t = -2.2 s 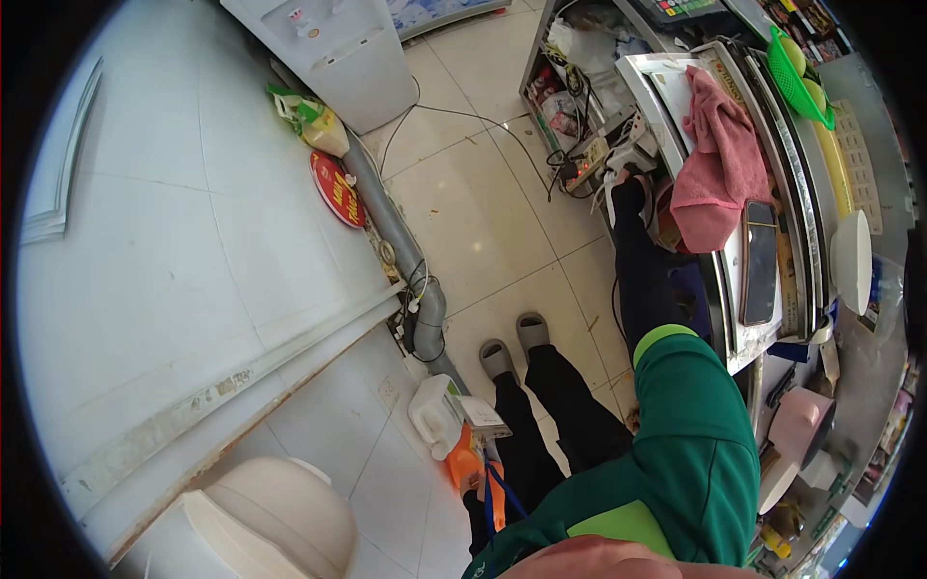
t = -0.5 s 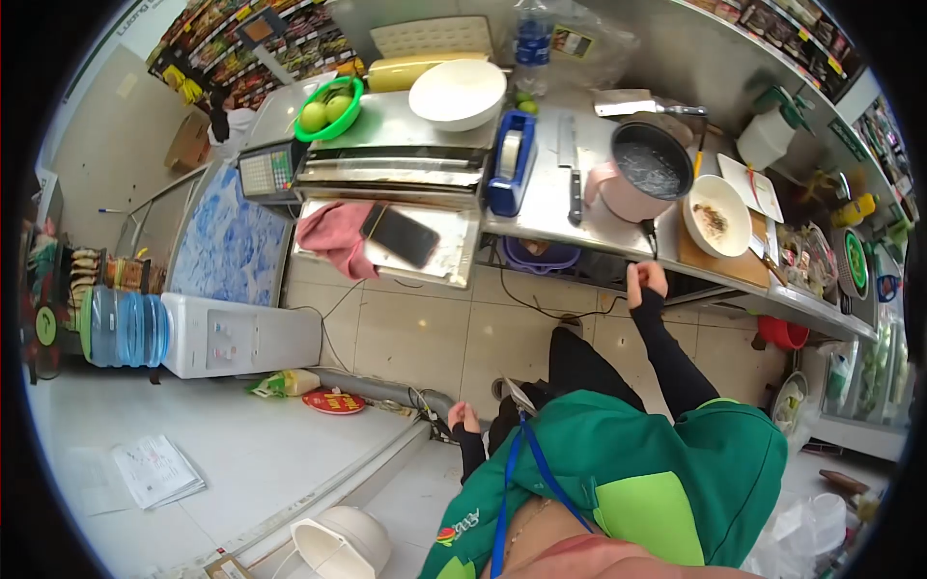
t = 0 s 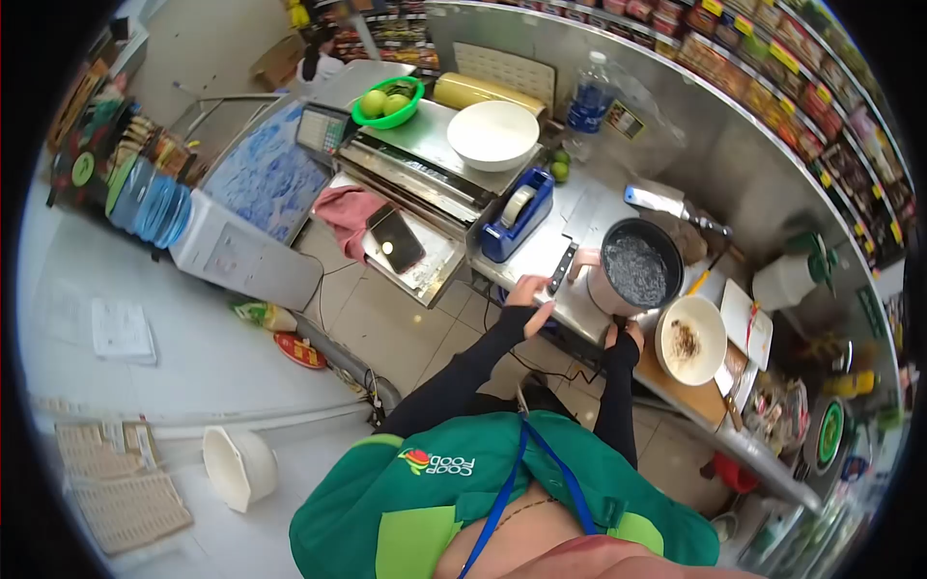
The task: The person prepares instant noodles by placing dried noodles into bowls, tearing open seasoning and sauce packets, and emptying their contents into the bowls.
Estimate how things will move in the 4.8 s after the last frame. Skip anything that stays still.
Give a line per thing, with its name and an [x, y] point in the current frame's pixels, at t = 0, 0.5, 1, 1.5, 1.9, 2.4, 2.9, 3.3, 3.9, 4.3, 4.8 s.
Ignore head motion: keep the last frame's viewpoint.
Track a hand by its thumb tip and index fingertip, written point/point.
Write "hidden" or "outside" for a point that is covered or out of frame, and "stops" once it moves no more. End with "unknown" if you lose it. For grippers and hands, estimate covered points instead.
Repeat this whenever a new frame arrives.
black power cord: [568, 376] [563, 357] [537, 345] [539, 346] [488, 315] [532, 374] [474, 333] [449, 331] hidden hidden hidden
left hand: [552, 304]/[547, 280] [589, 272]/[582, 254] [589, 265]/[581, 250] [567, 270]/[565, 242] [479, 349]/[482, 337] [436, 366]/[437, 361] [417, 369]/[414, 369] [462, 335]/[463, 349] [393, 377]/[398, 379] [388, 364]/[392, 365] [427, 165]/[425, 157]
right hand: [615, 324]/[626, 322] [616, 324]/[629, 322] [605, 311]/[629, 308] [576, 352]/[586, 345] [507, 343]/[512, 335] [694, 338]/[684, 339] [517, 350]/[526, 350] [463, 366]/[463, 351] [513, 286]/[520, 289] [507, 286]/[514, 289] [514, 366]/[518, 371]

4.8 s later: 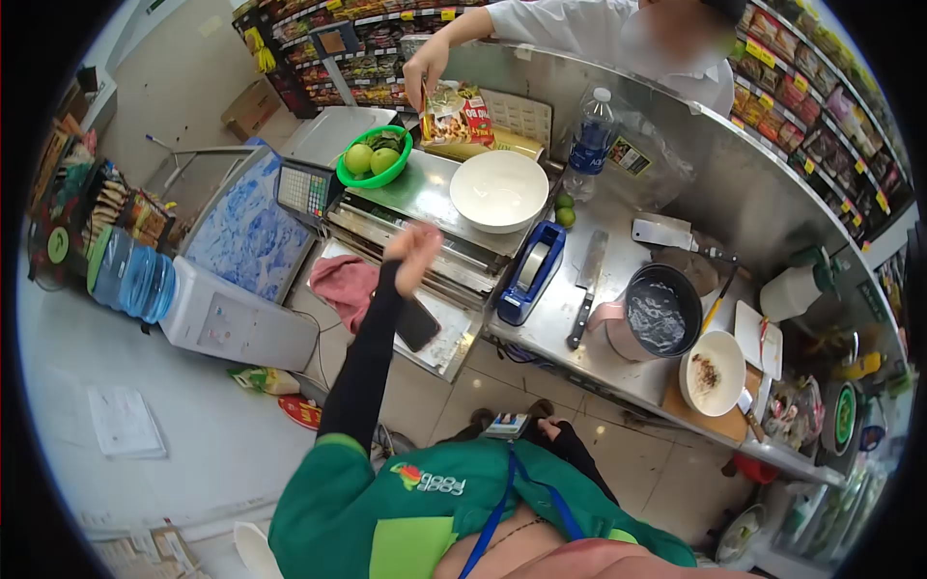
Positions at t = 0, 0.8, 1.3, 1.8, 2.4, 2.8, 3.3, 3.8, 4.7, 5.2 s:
red and yellow pho noodle packet: [456, 116] [359, 200] [349, 304] [365, 313] [367, 326] [379, 317] [377, 331] [389, 289] [416, 273] [463, 263]
left hand: [439, 242]/[434, 230] [316, 198]/[327, 194] [351, 297]/[358, 282] [349, 315]/[371, 297] [384, 325]/[393, 317] [395, 311]/[398, 308] [398, 317]/[395, 314] [396, 269]/[410, 258] [399, 232]/[425, 222] [398, 253]/[417, 237]
right hand: [540, 420]/[543, 422] [529, 365]/[529, 367] [399, 308]/[403, 289] [412, 323]/[415, 327] [389, 329]/[390, 327] [405, 323]/[408, 320] [402, 324]/[415, 326] [436, 267]/[439, 279] [485, 265]/[481, 277] [553, 312]/[546, 308]

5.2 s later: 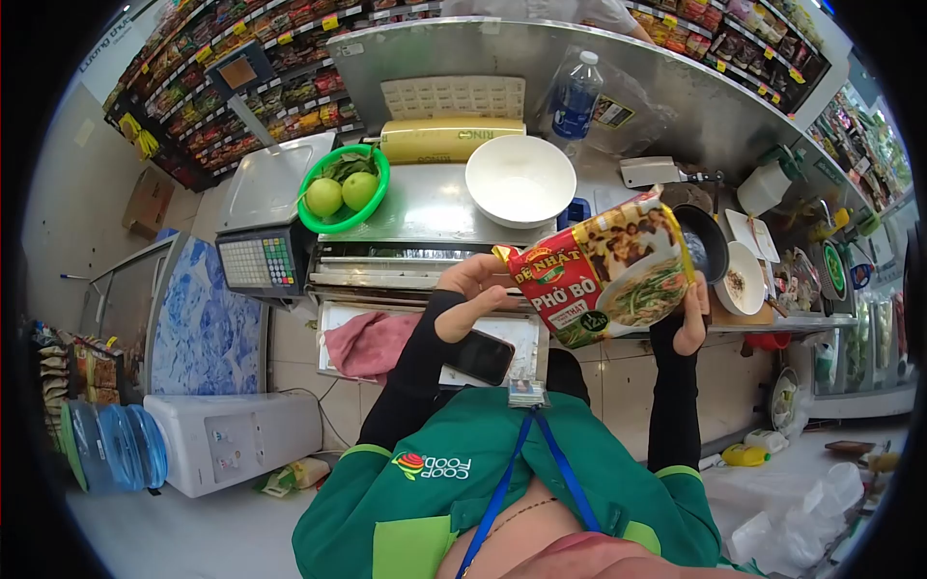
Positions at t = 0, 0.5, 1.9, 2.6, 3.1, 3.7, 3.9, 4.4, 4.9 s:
red and yellow pho noodle packet: [601, 275] [579, 294] [537, 358] [504, 306] [549, 338] [538, 352] [532, 326] [522, 194] [475, 136]
left hand: [507, 292]/[514, 264] [511, 275]/[508, 244] [531, 340]/[535, 334] [426, 307]/[427, 299] [479, 316]/[485, 312] [510, 280]/[517, 280] [509, 255]/[516, 246] [482, 206]/[473, 163] [462, 136]/[440, 114]
right hand: [690, 288]/[683, 287] [638, 329]/[625, 304] [550, 323]/[554, 332] [687, 258]/[680, 264] [617, 311]/[610, 302] [571, 363]/[554, 331] [555, 322]/[544, 300] [571, 183]/[547, 187] [580, 141]/[575, 146]

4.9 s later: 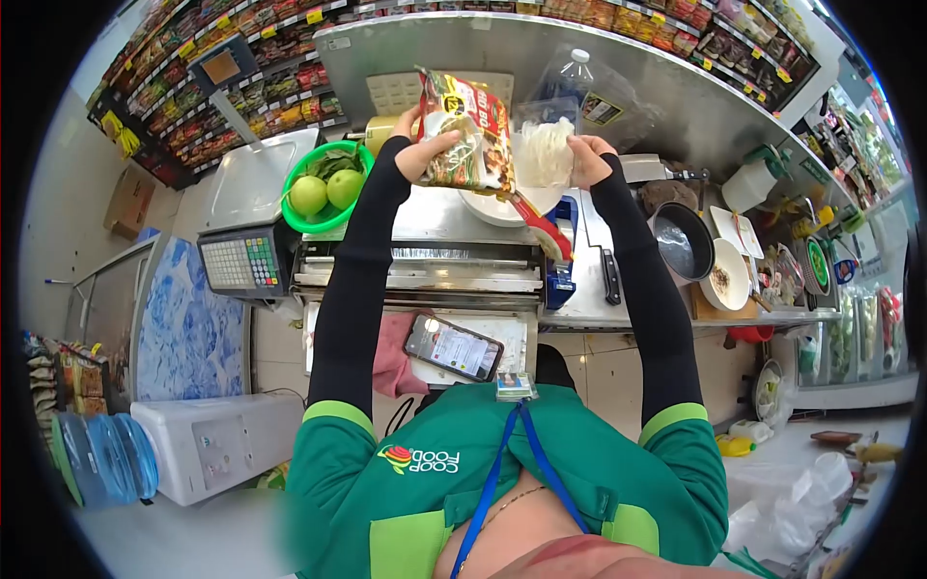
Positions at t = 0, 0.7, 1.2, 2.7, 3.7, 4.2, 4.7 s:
red and yellow pho noodle packet: [466, 135] [453, 145] [477, 136] [605, 196] [614, 191] stops
clear plastic noodle tray: [546, 152] [521, 140] [620, 150] [597, 225] hidden hidden hidden
dried noodle block: [542, 156] [495, 200] stops
small brown sauce sachet: hidden hidden hidden [515, 201] [516, 166] [515, 174] [510, 167]
left hand: [454, 135]/[430, 111] [441, 139]/[406, 111] [437, 105]/[407, 81] [482, 172]/[463, 152] [505, 187]/[499, 161] [508, 163]/[509, 160] [511, 163]/[502, 164]
right hand: [570, 140]/[565, 145] [519, 171]/[538, 148] [652, 172]/[640, 167] [635, 201]/[640, 190] [532, 159]/[534, 167] [529, 162]/[526, 155] [520, 161]/[529, 161]

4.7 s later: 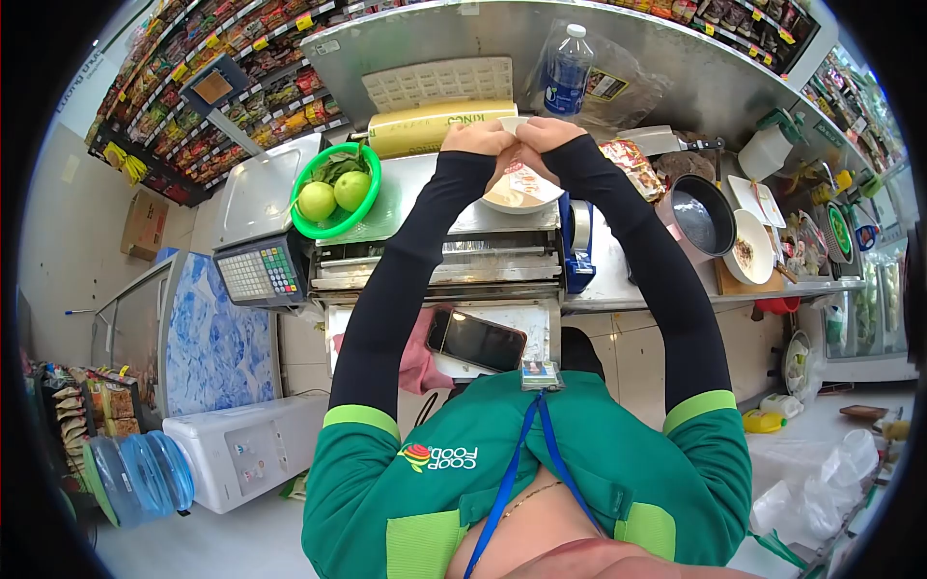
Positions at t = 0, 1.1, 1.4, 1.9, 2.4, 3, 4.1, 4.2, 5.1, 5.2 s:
small brown sauce sachet: [514, 153] [505, 151] [502, 148] [484, 156] [503, 154] [508, 161] stops
left hand: [515, 149]/[505, 151] [494, 135]/[490, 142] [490, 128]/[491, 138] [483, 169]/[477, 165] [494, 147]/[491, 137] [500, 155]/[501, 151] [497, 165]/[496, 163] stops
right hand: [524, 147]/[533, 145] [532, 123]/[532, 118] [519, 153]/[518, 150] [516, 144]/[519, 140] [514, 150]/[510, 149] [516, 153]/[515, 151] stops

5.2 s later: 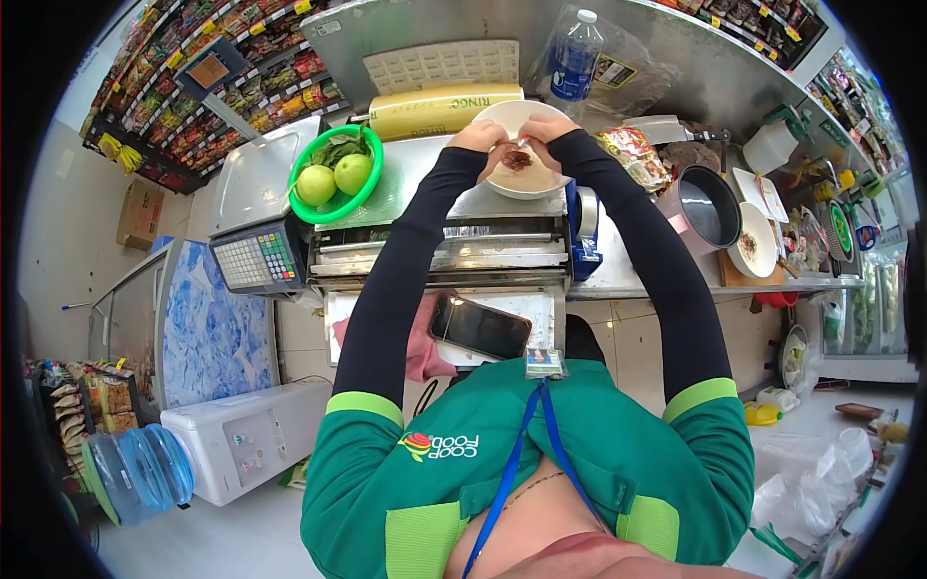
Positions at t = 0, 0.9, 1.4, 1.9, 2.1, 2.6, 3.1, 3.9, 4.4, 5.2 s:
left hand: [509, 147]/[503, 143] [507, 141]/[511, 136] [508, 142]/[510, 137] [513, 139]/[514, 133] [515, 138]/[513, 131] [511, 128]/[517, 123] [519, 129]/[524, 123] [522, 138]/[518, 130] [521, 135]/[519, 131] [512, 141]/[509, 113]

